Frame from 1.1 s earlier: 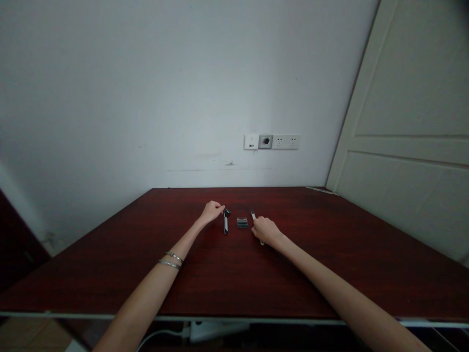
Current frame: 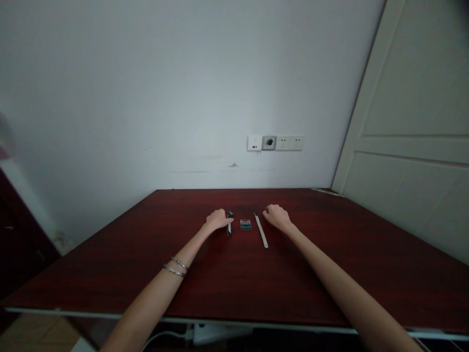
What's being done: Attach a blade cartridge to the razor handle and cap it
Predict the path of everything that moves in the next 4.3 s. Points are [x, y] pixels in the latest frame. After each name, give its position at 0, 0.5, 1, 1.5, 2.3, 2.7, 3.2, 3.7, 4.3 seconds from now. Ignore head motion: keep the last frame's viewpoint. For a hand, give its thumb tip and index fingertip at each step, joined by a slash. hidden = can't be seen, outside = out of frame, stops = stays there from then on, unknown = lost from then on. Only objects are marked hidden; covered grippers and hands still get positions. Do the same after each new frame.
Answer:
silver and black razor handle: [229, 225] [229, 224] [228, 221] [239, 207] [249, 213] [248, 216] [248, 220] stops
dark green blade cartridge: [231, 213] [231, 214] [226, 209] [240, 193] [244, 194] [243, 198] [246, 202] stops
left hand: [233, 220]/[226, 222] [232, 227]/[228, 223] [230, 223]/[227, 221] [241, 211]/[238, 216] [240, 214]/[236, 223] [230, 197]/[233, 205] [236, 192]/[248, 197] [240, 195]/[252, 200] [241, 197]/[254, 201]
right hand: [266, 212]/[268, 214] [268, 212]/[268, 211] [267, 210]/[266, 207] [248, 206]/[243, 208] [247, 206]/[247, 207] [247, 204]/[242, 207] [247, 203]/[244, 215] stops

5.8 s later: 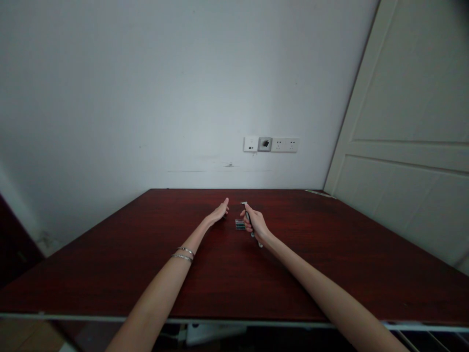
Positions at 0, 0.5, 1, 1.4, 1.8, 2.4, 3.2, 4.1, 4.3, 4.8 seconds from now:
silver and black razor handle: [249, 219] [251, 214] [248, 209] [241, 208] [239, 208] [238, 208] [233, 205] stops
white toothbrush: [260, 243] [260, 243] [260, 243] [260, 243] [255, 231] [260, 228] [253, 197] [252, 200] [245, 199] [241, 198]
left hand: [226, 199]/[228, 210] [224, 196]/[225, 202] [250, 219]/[250, 210] [245, 207]/[245, 206] [243, 206]/[243, 206] [241, 206]/[242, 206] [234, 207]/[238, 207] [233, 207]/[238, 205] [233, 207]/[239, 205] [231, 207]/[235, 206]
right hand: [246, 205]/[243, 216] [250, 201]/[243, 206] [246, 203]/[245, 201] [255, 200]/[254, 201] [252, 228]/[253, 223] [256, 224]/[254, 222] [260, 198]/[253, 194] [259, 203]/[252, 197] [254, 203]/[246, 196] [251, 203]/[243, 196]

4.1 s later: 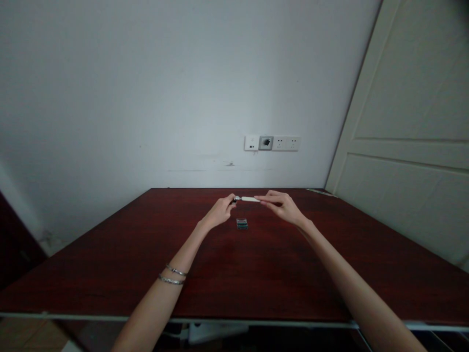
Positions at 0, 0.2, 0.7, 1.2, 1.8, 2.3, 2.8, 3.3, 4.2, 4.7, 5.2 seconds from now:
silver and black razor handle: [235, 200] [234, 202] [232, 202] [231, 201] [239, 214] [239, 214] [236, 210] [237, 210] [235, 208] [230, 204] [234, 209]
white toothbrush: [258, 199] [251, 199] [248, 199] [248, 200] [250, 196] [252, 196] [255, 196] [253, 203] [247, 215] [238, 222] [242, 211]
left hand: [234, 206]/[239, 204] [235, 206]/[240, 204] [232, 206]/[236, 205] [232, 206]/[236, 206] [243, 211]/[240, 211] [244, 211]/[241, 212] [240, 209]/[238, 209] [243, 210]/[240, 209] [239, 209]/[238, 207] [236, 205]/[234, 204] [238, 209]/[238, 207]
right hand: [261, 202]/[254, 196] [256, 202]/[248, 195] [253, 202]/[245, 195] [252, 202]/[244, 195] [253, 198]/[245, 192] [255, 198]/[247, 192] [258, 198]/[251, 192] [249, 202]/[248, 206] [243, 209]/[243, 216] [236, 214]/[236, 220] [239, 207]/[238, 213]

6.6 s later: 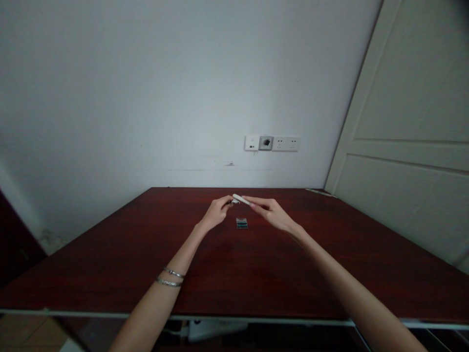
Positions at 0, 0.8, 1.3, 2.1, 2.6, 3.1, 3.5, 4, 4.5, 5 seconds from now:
silver and black razor handle: [234, 202] [233, 208] [238, 212] [238, 211] [239, 212] [238, 213] [236, 211] [235, 207] stops
white toothbrush: [250, 204] [255, 200] [252, 195] [255, 194] [258, 196] [252, 207] [254, 200] [255, 197] [250, 205] [251, 206]
left hand: [232, 205]/[238, 204] [236, 208]/[235, 206] [241, 209]/[239, 211] [241, 210]/[240, 211] [242, 210]/[245, 207] [243, 211]/[244, 209] [242, 211]/[243, 209] [240, 211]/[239, 207] stops
right hand: [251, 208]/[241, 200] [257, 203]/[248, 193] [252, 197]/[244, 191] [253, 196]/[248, 189] [259, 196]/[254, 189] [255, 209]/[248, 200] [256, 205]/[249, 197] [257, 199]/[251, 189] [254, 208]/[246, 198] [253, 209]/[246, 200]

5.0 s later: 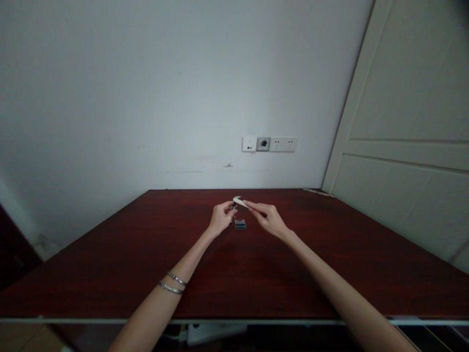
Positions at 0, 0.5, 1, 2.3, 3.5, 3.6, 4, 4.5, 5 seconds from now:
white toothbrush: [249, 207] [252, 204] [250, 207] [247, 201] [252, 213] [250, 220] [250, 225] [248, 224] [246, 218]
right hand: [251, 210]/[244, 202] [254, 210]/[245, 202] [252, 212]/[243, 205] [251, 203]/[244, 194] [248, 210]/[247, 217] [247, 214]/[247, 223] [246, 219]/[247, 228] [246, 218]/[246, 226] [243, 219]/[242, 226]

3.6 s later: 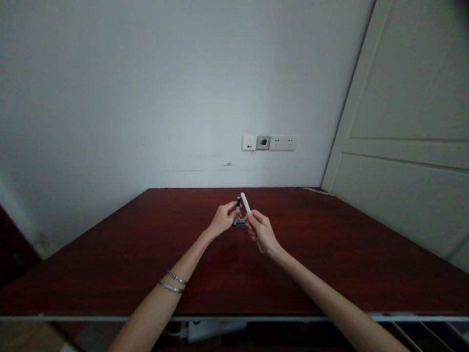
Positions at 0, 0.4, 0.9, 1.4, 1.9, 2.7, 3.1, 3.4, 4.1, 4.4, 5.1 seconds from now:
white toothbrush: [251, 218] [250, 223] [249, 222] [246, 217] [241, 231] [246, 221] [255, 209] [254, 213] [256, 211] [254, 210] [252, 201]
right hand: [247, 213]/[247, 221] [247, 218]/[247, 226] [246, 216]/[247, 224] [243, 217]/[243, 225] [239, 226]/[236, 234] [252, 224]/[244, 212] [257, 218]/[249, 206] [256, 220]/[248, 208] [255, 218]/[252, 203] [251, 218]/[247, 203] [253, 206]/[247, 196]

